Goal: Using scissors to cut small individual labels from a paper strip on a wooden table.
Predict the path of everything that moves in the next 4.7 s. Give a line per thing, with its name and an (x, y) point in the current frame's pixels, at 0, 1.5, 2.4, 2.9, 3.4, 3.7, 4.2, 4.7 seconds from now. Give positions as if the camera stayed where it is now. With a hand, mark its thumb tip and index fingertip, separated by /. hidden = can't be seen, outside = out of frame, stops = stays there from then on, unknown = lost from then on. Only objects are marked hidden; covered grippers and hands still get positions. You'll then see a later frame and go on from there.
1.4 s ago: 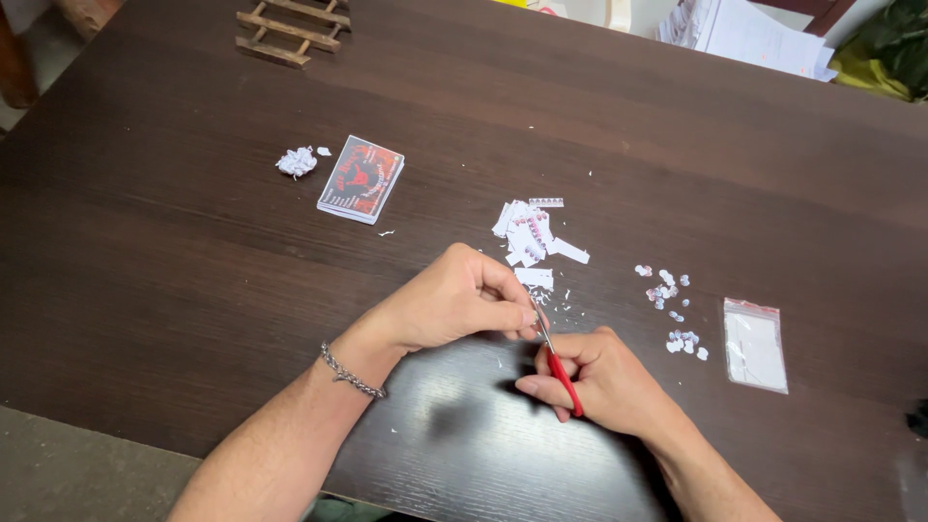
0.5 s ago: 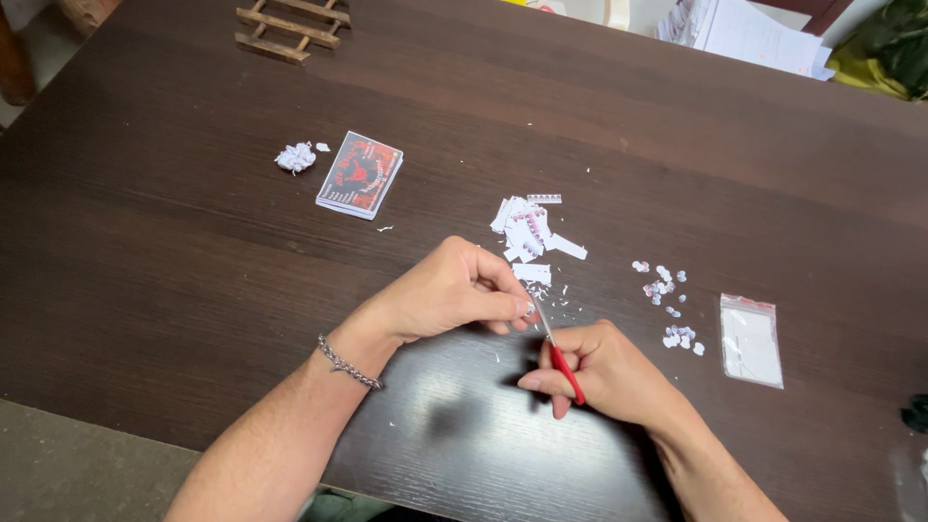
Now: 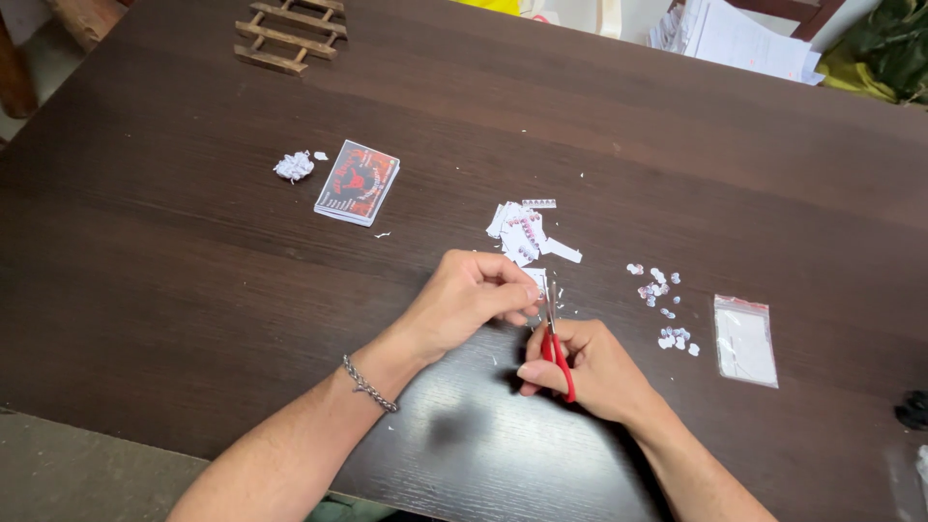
left hand: (537, 296)/(540, 292) (535, 291)/(524, 259) (533, 286)/(521, 248) (537, 293)/(527, 260) (537, 298)/(530, 264) (535, 299)/(530, 268) (539, 302)/(535, 272) (531, 284)/(540, 270)
right hand: (515, 372)/(527, 369) (517, 365)/(522, 361) (515, 362)/(552, 375) (516, 356)/(546, 371) (514, 356)/(527, 364) (512, 354)/(524, 364) (513, 351)/(526, 363) (522, 367)/(521, 349)

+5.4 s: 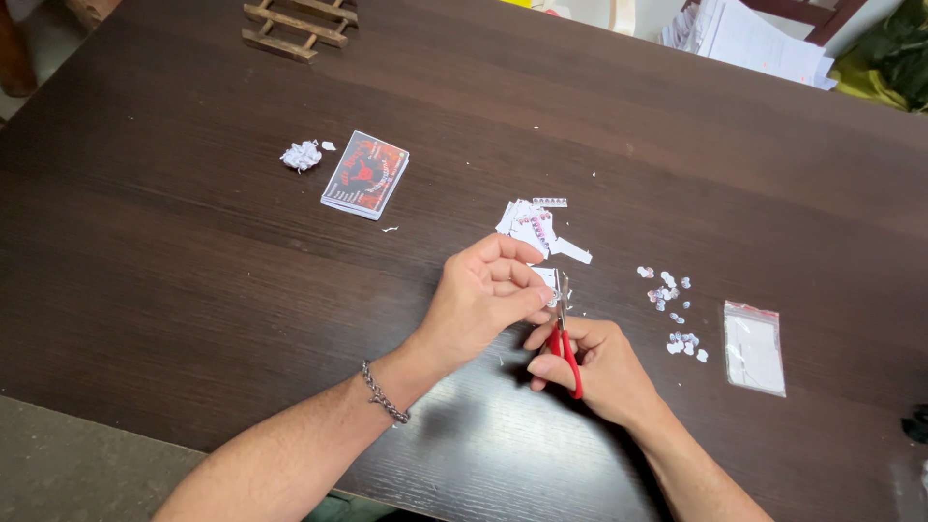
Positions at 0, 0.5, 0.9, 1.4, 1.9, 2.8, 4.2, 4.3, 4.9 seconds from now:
left hand: (544, 297)/(541, 262) (547, 296)/(541, 261) (552, 305)/(554, 304) (549, 293)/(555, 294) (550, 297)/(555, 295) (548, 292)/(552, 290) (548, 293)/(547, 271) stops
right hand: (526, 370)/(524, 350) (523, 359)/(530, 360) (527, 355)/(536, 360) (524, 358)/(537, 365) (526, 355)/(538, 363) (526, 360)/(543, 372) (522, 367)/(530, 350) stops

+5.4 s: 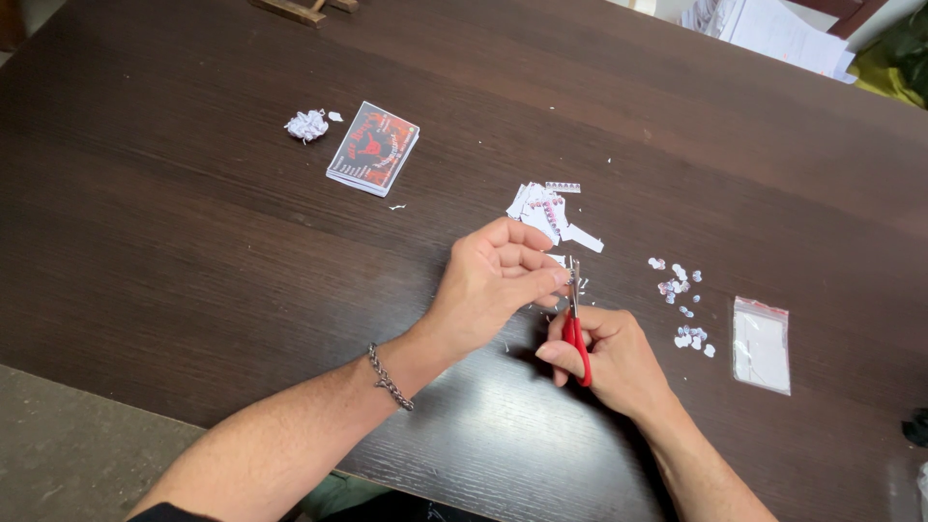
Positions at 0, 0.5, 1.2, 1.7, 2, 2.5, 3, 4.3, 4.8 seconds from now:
red-handled scissors: (574, 322) (574, 322) (573, 322) (574, 321) (575, 321) (572, 321) (571, 323) (622, 292) (625, 293)
small paper label: (571, 276) (570, 277) (569, 282) (571, 286) (570, 285) (567, 282) (562, 284) (563, 303) hidden
left hand: (561, 277)/(552, 248) (559, 279)/(543, 246) (556, 282)/(546, 247) (560, 287)/(550, 254) (560, 289)/(550, 255) (554, 276)/(543, 241) (552, 276)/(539, 240) (544, 276)/(548, 245) (570, 300)/(579, 289)
right hand: (532, 348)/(545, 354) (531, 349)/(544, 356) (533, 351)/(546, 355) (532, 348)/(543, 354) (531, 348)/(545, 357) (533, 347)/(548, 359) (530, 350)/(545, 361) (567, 311)/(581, 281) (578, 309)/(587, 281)

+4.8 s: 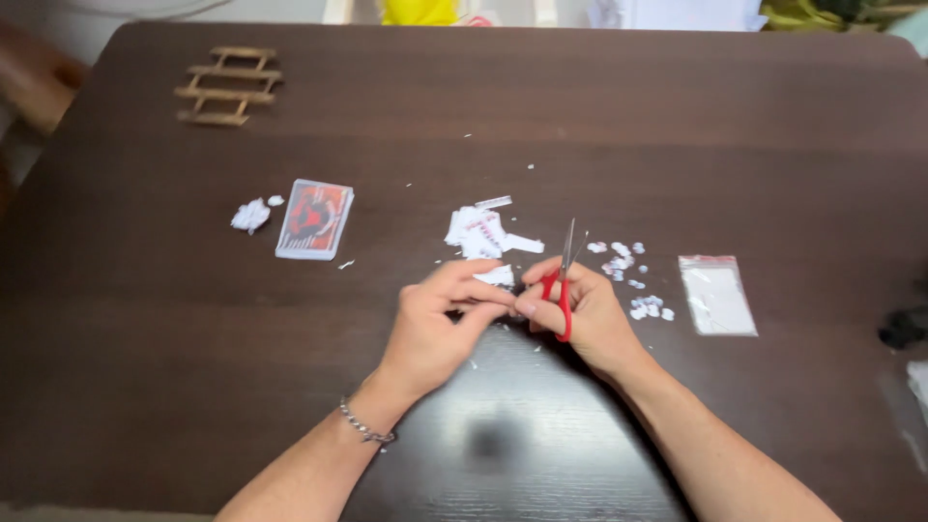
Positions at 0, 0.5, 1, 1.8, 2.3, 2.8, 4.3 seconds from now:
red-handled scissors: (561, 280) (732, 207) (670, 225) (607, 250) (571, 267) (580, 256) (519, 306)
printed paper label strip: (496, 273) (496, 273) (496, 273) (472, 245) (510, 274) (513, 281) (519, 262)
left hand: (500, 301)/(505, 289) (574, 304)/(592, 262) (469, 272)/(480, 240) (459, 251)/(444, 205) (495, 269)/(497, 228) (490, 276)/(490, 221) (506, 268)/(500, 296)
right hand: (522, 306)/(527, 277) (686, 186)/(695, 188) (616, 218)/(633, 211) (563, 258)/(579, 237) (526, 287)/(541, 256) (539, 282)/(548, 254) (486, 329)/(502, 338)

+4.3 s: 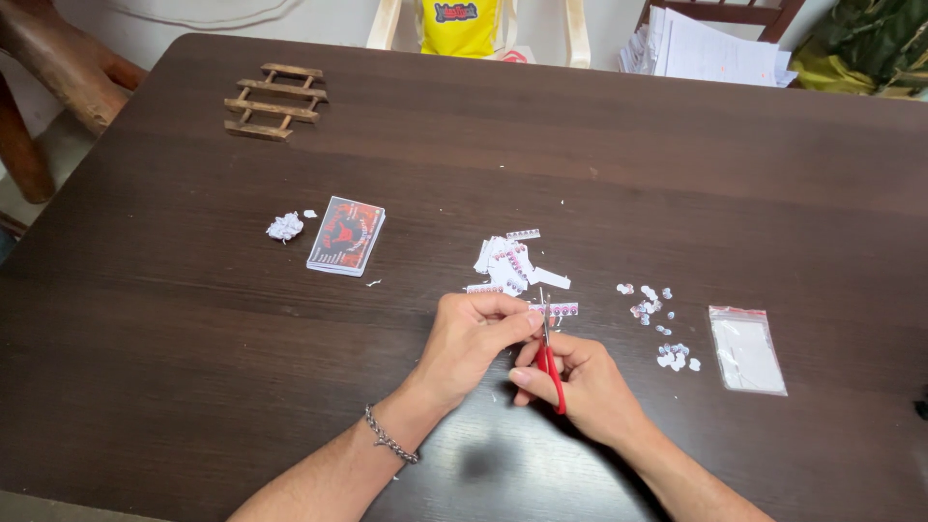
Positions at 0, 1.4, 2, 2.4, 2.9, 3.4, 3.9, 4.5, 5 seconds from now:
printed paper label strip: (554, 309) hidden hidden (520, 345) stops
left hand: (541, 314)/(533, 342) (527, 330)/(523, 340) (527, 335)/(520, 342) (528, 322)/(525, 328) (527, 323)/(524, 330) (521, 325)/(521, 330) (528, 320)/(523, 328) stops
right hand: (513, 373)/(529, 383) (508, 390)/(527, 398) (513, 393)/(547, 407) (514, 387)/(556, 401) (513, 387)/(550, 401) (515, 394)/(562, 407) (514, 389)/(558, 404) (517, 380)/(552, 407) (516, 380)/(557, 400)

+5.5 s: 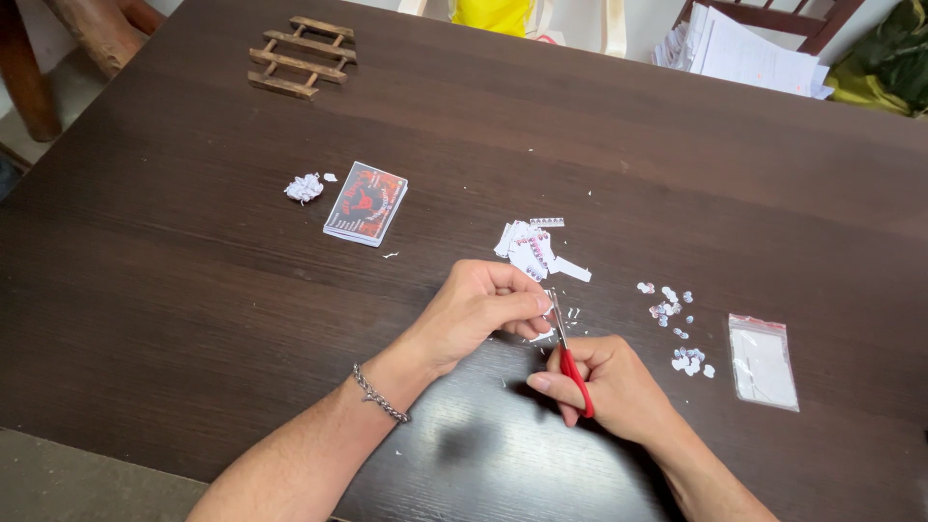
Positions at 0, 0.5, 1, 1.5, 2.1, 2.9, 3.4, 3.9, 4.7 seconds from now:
red-handled scissors: (567, 354) (586, 338) (572, 342) (565, 346) (565, 346) (566, 348) (589, 331) (570, 346) (569, 344)
left hand: (547, 304)/(547, 310) (543, 303)/(544, 306) (542, 295)/(553, 281) (548, 312)/(548, 279) (550, 315)/(543, 285) (552, 315)/(545, 286) (545, 295)/(554, 283) (544, 312)/(550, 264) (547, 315)/(548, 271)
right hand: (529, 376)/(576, 401) (552, 364)/(570, 377) (537, 375)/(540, 370) (529, 377)/(535, 372) (527, 373)/(545, 379) (528, 372)/(554, 389) (550, 357)/(546, 343) (535, 379)/(533, 352) (532, 374)/(534, 363)

